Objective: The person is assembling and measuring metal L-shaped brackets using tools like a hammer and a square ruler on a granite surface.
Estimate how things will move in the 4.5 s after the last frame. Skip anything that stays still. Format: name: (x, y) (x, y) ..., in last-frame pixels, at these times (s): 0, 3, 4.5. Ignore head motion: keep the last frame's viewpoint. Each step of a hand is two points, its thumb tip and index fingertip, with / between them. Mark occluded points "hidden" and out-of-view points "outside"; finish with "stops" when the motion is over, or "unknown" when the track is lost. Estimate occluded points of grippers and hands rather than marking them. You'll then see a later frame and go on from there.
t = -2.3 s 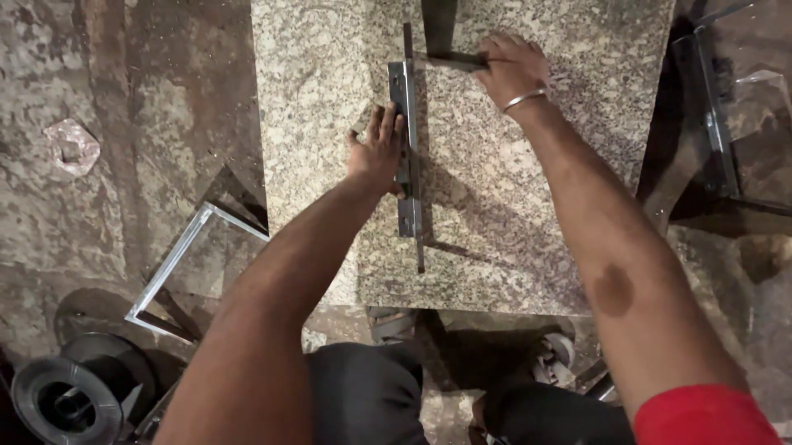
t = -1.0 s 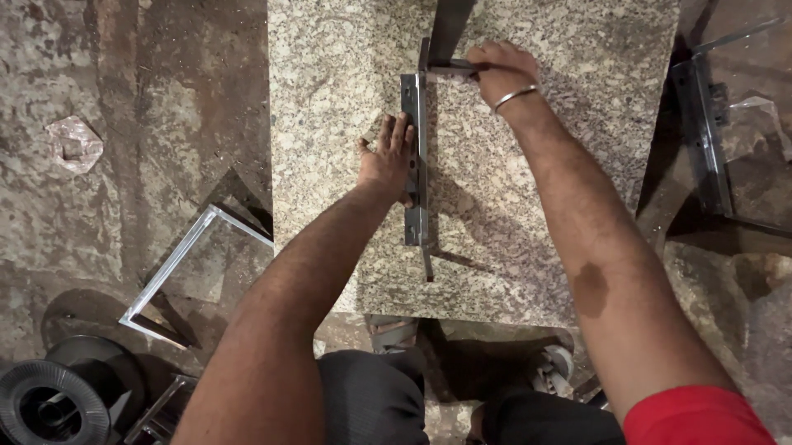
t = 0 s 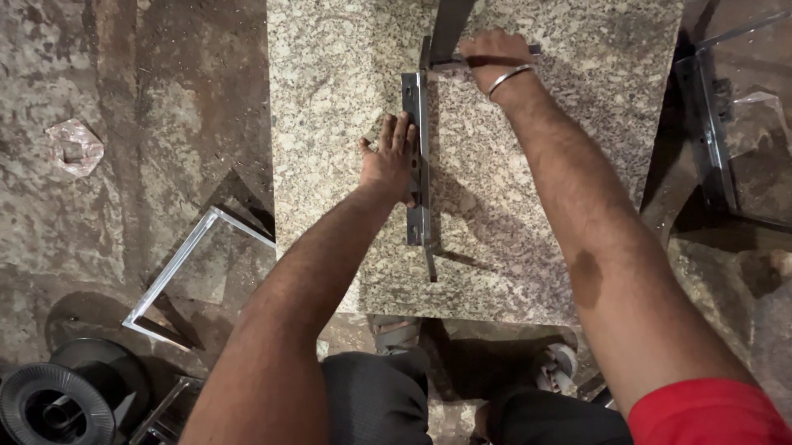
U-shaped steel bracket with holes: (417, 161) (450, 123) (529, 258)
L-shaped steel square ruler: (445, 41) (508, 191) (554, 129)
left hand: (414, 209)/(412, 127) (428, 139)/(430, 102) (475, 145)/(468, 150)
right hand: (475, 66)/(477, 57) (510, 203)/(510, 202) (607, 324)/(621, 326)

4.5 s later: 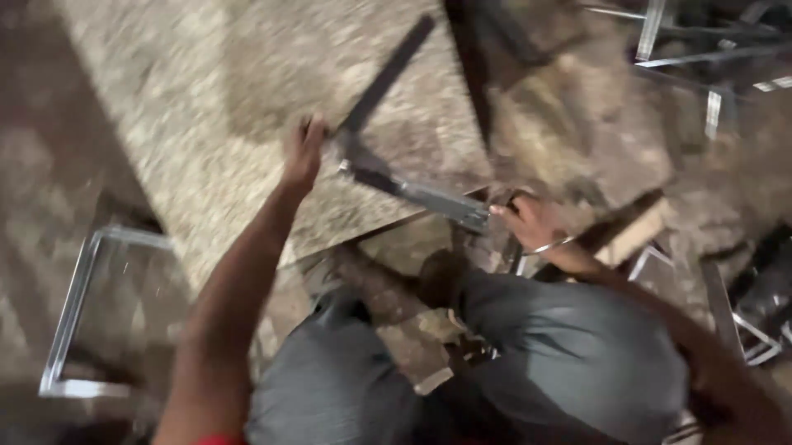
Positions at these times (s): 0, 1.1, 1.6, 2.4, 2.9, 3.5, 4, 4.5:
U-shaped steel bracket with holes: (415, 194) (566, 122) (554, 125) (558, 145) (562, 144) (565, 159) (586, 167) (521, 168)
blue-headed hammer: hidden (487, 239) (593, 178) (617, 218) (602, 210) (558, 220) (744, 295) (590, 238)
left hand: (324, 124)/(325, 132) (503, 113)/(492, 117) (494, 97)/(480, 122) (500, 111)/(492, 129) (513, 113)/(502, 135) (539, 121)/(533, 131) (567, 127)/(547, 145) (491, 85)/(485, 90)
right hand: (496, 215)/(510, 213) (472, 282)/(484, 283) (593, 212)/(589, 231) (620, 242)/(604, 247) (604, 239)/(588, 252) (577, 245)/(570, 257) (625, 254)/(614, 244) (574, 263)/(562, 269)

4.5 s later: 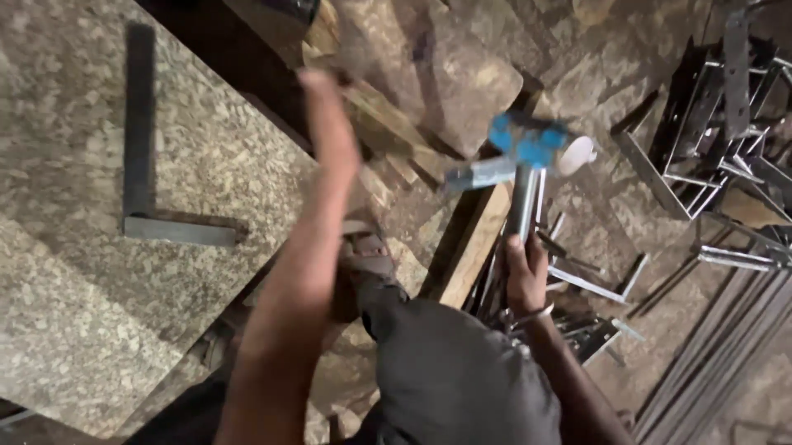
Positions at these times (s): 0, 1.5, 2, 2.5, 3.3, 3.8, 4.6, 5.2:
U-shaped steel bracket with holes: (415, 158) hidden outside outside outside outside outside outside
L-shaped steel square ruler: (139, 171) (139, 171) (139, 171) (139, 171) (139, 171) (139, 171) (139, 171) (25, 138)
blue-headed hammer: (530, 171) hidden hidden outside (321, 118) (331, 213) stops

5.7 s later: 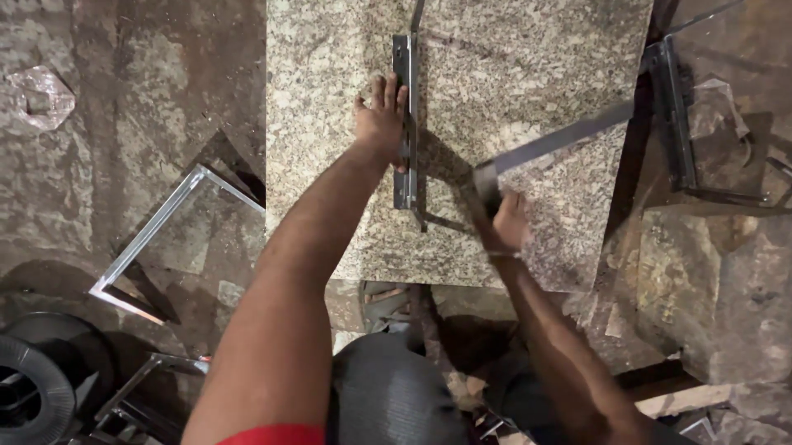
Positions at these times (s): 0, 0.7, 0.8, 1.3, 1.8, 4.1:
U-shaped steel bracket with holes: (406, 124) (407, 137) (406, 137) (403, 136) (403, 138) (430, 82)
L-shaped steel square ruler: (520, 156) (459, 39) (459, 35) (440, 18) (440, 18) (477, 145)
left hand: (401, 175)/(403, 87) (400, 185)/(403, 101) (400, 190)/(404, 104) (397, 185)/(400, 100) (401, 189)/(401, 104) (441, 70)/(417, 38)
right hand: (474, 199)/(503, 198) (469, 77)/(478, 69) (465, 56)/(473, 64) (461, 45)/(457, 45) (461, 47)/(450, 40) (476, 145)/(474, 145)

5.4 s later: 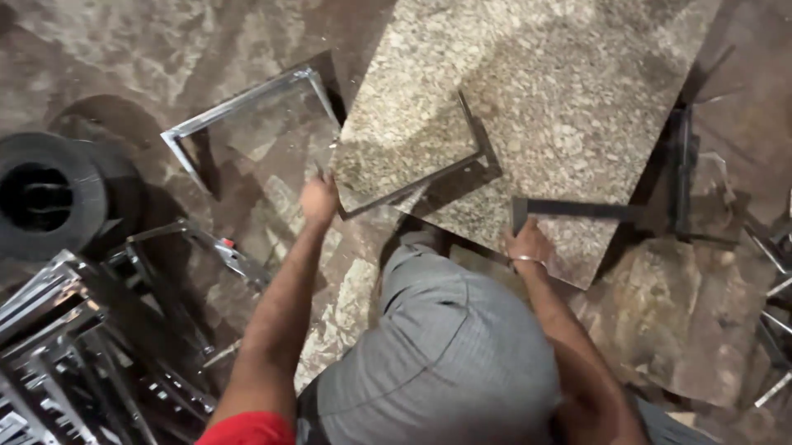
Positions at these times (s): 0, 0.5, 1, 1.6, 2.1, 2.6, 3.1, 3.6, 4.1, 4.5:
U-shaped steel bracket with holes: (412, 185) (435, 175) (440, 169) (446, 166) (500, 147) outside outside outside outside outside
L-shaped steel square ruler: (551, 209) (560, 196) (563, 189) (569, 186) (582, 175) outside hidden outside outside outside
left hand: (332, 170)/(326, 180) (368, 155)/(353, 146) (450, 177)/(435, 171) (462, 169)/(448, 163) (495, 170)/(480, 155) outside outside outside/(786, 438) outside outside/(752, 404)
right hand: (505, 227)/(531, 221) (511, 227)/(532, 221) (517, 226)/(539, 209) (519, 223)/(544, 205) (533, 207)/(554, 197) outside outside outside outside outside

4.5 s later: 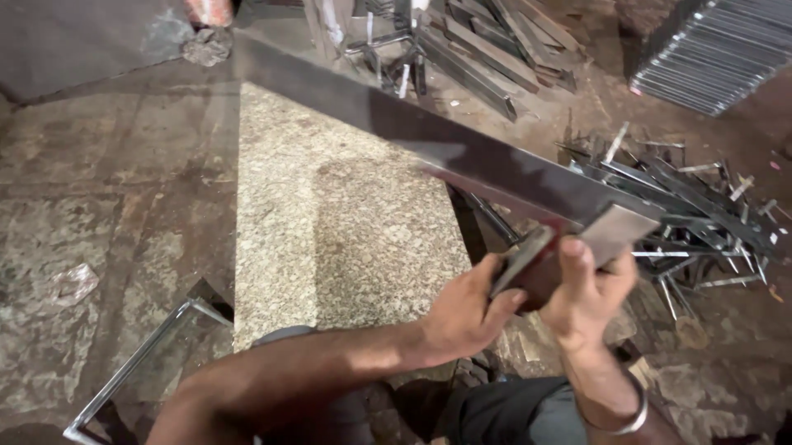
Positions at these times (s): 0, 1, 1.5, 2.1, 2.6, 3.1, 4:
U-shaped steel bracket with holes: (526, 263) (517, 253) (514, 258) (459, 231) (388, 237) (379, 234) (444, 255)
L-shaped steel square ruler: (489, 163) (482, 142) (477, 144) (617, 129) (437, 238) (433, 276) hidden
left hand: (518, 290)/(510, 270) (512, 281)/(498, 264) (511, 284)/(490, 266) (464, 228)/(478, 223) (357, 180)/(419, 211) (348, 188)/(403, 209) (435, 226)/(462, 270)
right hand: (573, 243)/(572, 223) (542, 237)/(573, 196) (545, 239)/(572, 197) (604, 185)/(610, 170) (423, 281)/(433, 267) (417, 320)/(429, 304) (503, 191)/(484, 150)

